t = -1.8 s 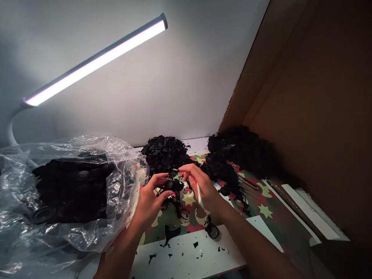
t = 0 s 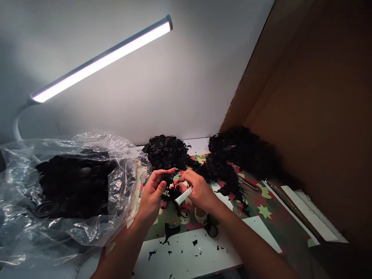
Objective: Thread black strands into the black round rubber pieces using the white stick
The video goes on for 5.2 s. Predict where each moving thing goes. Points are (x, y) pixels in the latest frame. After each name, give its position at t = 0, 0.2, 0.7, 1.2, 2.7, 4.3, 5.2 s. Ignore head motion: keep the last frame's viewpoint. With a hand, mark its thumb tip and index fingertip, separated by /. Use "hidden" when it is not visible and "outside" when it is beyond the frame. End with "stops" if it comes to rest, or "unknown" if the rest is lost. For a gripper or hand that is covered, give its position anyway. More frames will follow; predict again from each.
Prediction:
white stick tool: (185, 195) (193, 178) (196, 176) (185, 202) (180, 185) (198, 164) (194, 173)
left hand: (167, 179)/(169, 173) (173, 184)/(175, 176) (172, 181)/(170, 175) (171, 186)/(170, 178) unknown
right hand: (181, 182)/(180, 187) (178, 177)/(179, 188) (178, 178)/(179, 189) (177, 185)/(174, 185) (175, 183)/(176, 192) (199, 172)/(195, 169) (182, 180)/(182, 180)

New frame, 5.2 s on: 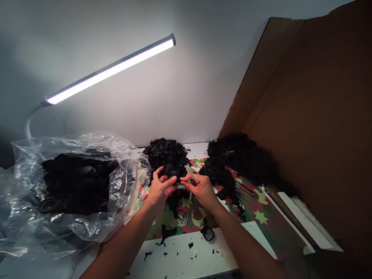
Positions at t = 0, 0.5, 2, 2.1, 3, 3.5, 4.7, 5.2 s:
white stick tool: (192, 175) (204, 184) (202, 191) (201, 191) (192, 209) (204, 182) (169, 195) (155, 230)
black round rubber piece: (171, 172) (169, 177) (173, 186) (173, 185) (172, 187) (172, 186) (169, 191) (163, 187)
left hand: (177, 175)/(166, 168) (178, 186)/(164, 168) (170, 180)/(171, 173) (170, 180)/(169, 171) (175, 188)/(172, 182) (173, 183)/(175, 179) (172, 188)/(177, 187) (166, 175)/(166, 181)
right hand: (181, 181)/(180, 181) (187, 176)/(180, 175) (181, 181)/(183, 187) (181, 182)/(183, 187) (181, 183)/(177, 186) (186, 179)/(190, 185) (176, 186)/(176, 194) (166, 206)/(168, 216)

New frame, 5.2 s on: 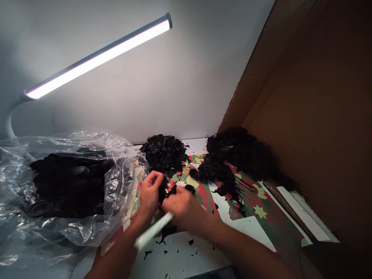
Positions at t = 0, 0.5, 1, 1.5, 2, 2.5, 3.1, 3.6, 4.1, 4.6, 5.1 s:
white stick tool: (155, 230) (186, 170) (178, 197) (168, 189) (165, 209) (183, 196) (198, 170) (197, 175) (210, 178) (202, 197) (202, 199)
black round rubber piece: (162, 186) (168, 176) (170, 183) (168, 183) (165, 190) (163, 173) (174, 182) (171, 182) (166, 183) stops
left hand: (165, 173)/(165, 179) (162, 174)/(170, 172) (172, 183)/(171, 171) (160, 188)/(172, 171) (161, 182)/(168, 182) (164, 176)/(165, 165) (172, 183)/(171, 175) (175, 185)/(172, 177) (169, 183)/(168, 181) (169, 185)/(170, 182) (168, 184)/(170, 184)
right hand: (166, 205)/(168, 215) (182, 174)/(176, 177) (177, 184)/(174, 185) (170, 186)/(173, 186) (171, 192)/(174, 199) (175, 183)/(169, 184) (180, 177)/(182, 186) (175, 179)/(175, 190) (199, 167)/(180, 175) (178, 189)/(177, 192) (177, 189)/(177, 192)

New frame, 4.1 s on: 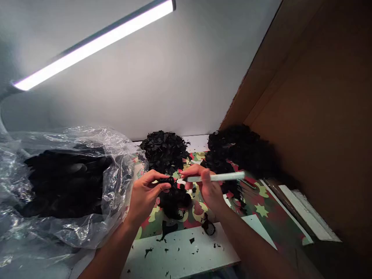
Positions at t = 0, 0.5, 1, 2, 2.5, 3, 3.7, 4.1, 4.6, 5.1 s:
white stick tool: (214, 177) (205, 197) (204, 199) (190, 169) (196, 175) (205, 175) (181, 180) (180, 188) (182, 187) (193, 168)
black round rubber piece: (167, 181) (168, 183) (168, 183) (173, 181) (170, 182) (171, 183) (69, 175) (59, 180) (64, 183) hidden
left hand: (170, 182)/(169, 179) (170, 183)/(171, 181) (169, 183)/(171, 183) (173, 186)/(171, 164) (175, 187)/(172, 173) (173, 186)/(169, 172) (68, 174)/(66, 165) (50, 181)/(56, 169) (57, 184)/(50, 168) (158, 188)/(161, 172)
right hand: (202, 166)/(181, 174) (179, 189)/(178, 191) (179, 188)/(179, 191) (177, 175)/(180, 185) (174, 181)/(175, 187) (175, 185)/(175, 192) (178, 182)/(184, 190) (180, 194)/(184, 193) (188, 194)/(188, 194) (184, 180)/(187, 178)

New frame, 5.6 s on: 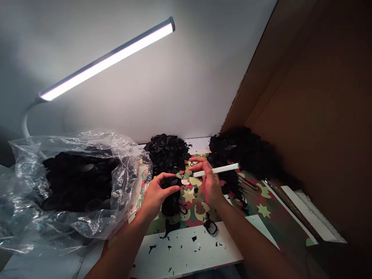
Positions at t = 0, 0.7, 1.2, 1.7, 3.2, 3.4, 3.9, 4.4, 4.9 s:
white stick tool: (216, 170) (191, 209) (203, 177) (183, 196) hidden (186, 190) (185, 187) (195, 173) (195, 173)
left hand: (180, 186)/(176, 176) (174, 189)/(177, 182) (179, 190)/(177, 181) (174, 189)/(180, 178) (172, 180)/(172, 178) (174, 183)/(175, 181) (175, 185)/(177, 185) (176, 184)/(175, 179) (170, 178)/(173, 175)
right hand: (205, 162)/(190, 171) (175, 192)/(172, 195) (192, 172)/(191, 176) (179, 186)/(179, 187) (181, 176)/(179, 177) (177, 180)/(172, 179) (180, 184)/(177, 187) (187, 173)/(190, 178) (177, 178)/(178, 189)

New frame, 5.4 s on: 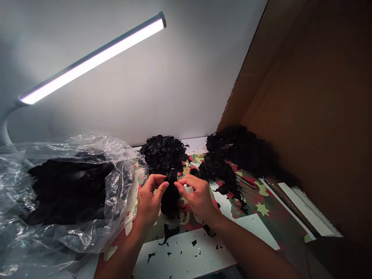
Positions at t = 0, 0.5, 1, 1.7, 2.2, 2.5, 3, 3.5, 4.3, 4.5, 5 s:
white stick tool: (188, 182) (183, 189) (171, 198) (162, 238) (191, 176) (192, 175) (200, 167) (205, 164) (189, 181) (184, 187) (200, 174)
black round rubber piece: (171, 180) (172, 182) (169, 187) (153, 175) (169, 184) (169, 184) (143, 185) (145, 188) hidden hidden hidden
left hand: (169, 181)/(167, 177) (169, 193)/(171, 178) (165, 193)/(173, 178) (152, 171)/(158, 174) (166, 184)/(172, 176) (161, 178)/(169, 176) (140, 178)/(146, 173) (136, 182)/(147, 178) unknown
right hand: (175, 184)/(175, 189) (177, 184)/(169, 176) (175, 188)/(174, 192) (164, 209)/(170, 214) (173, 182)/(173, 191) (174, 183)/(174, 190) (186, 171)/(195, 180) (196, 162)/(195, 177) (184, 189)/(187, 189) (186, 194)/(182, 192) (182, 179)/(179, 179)

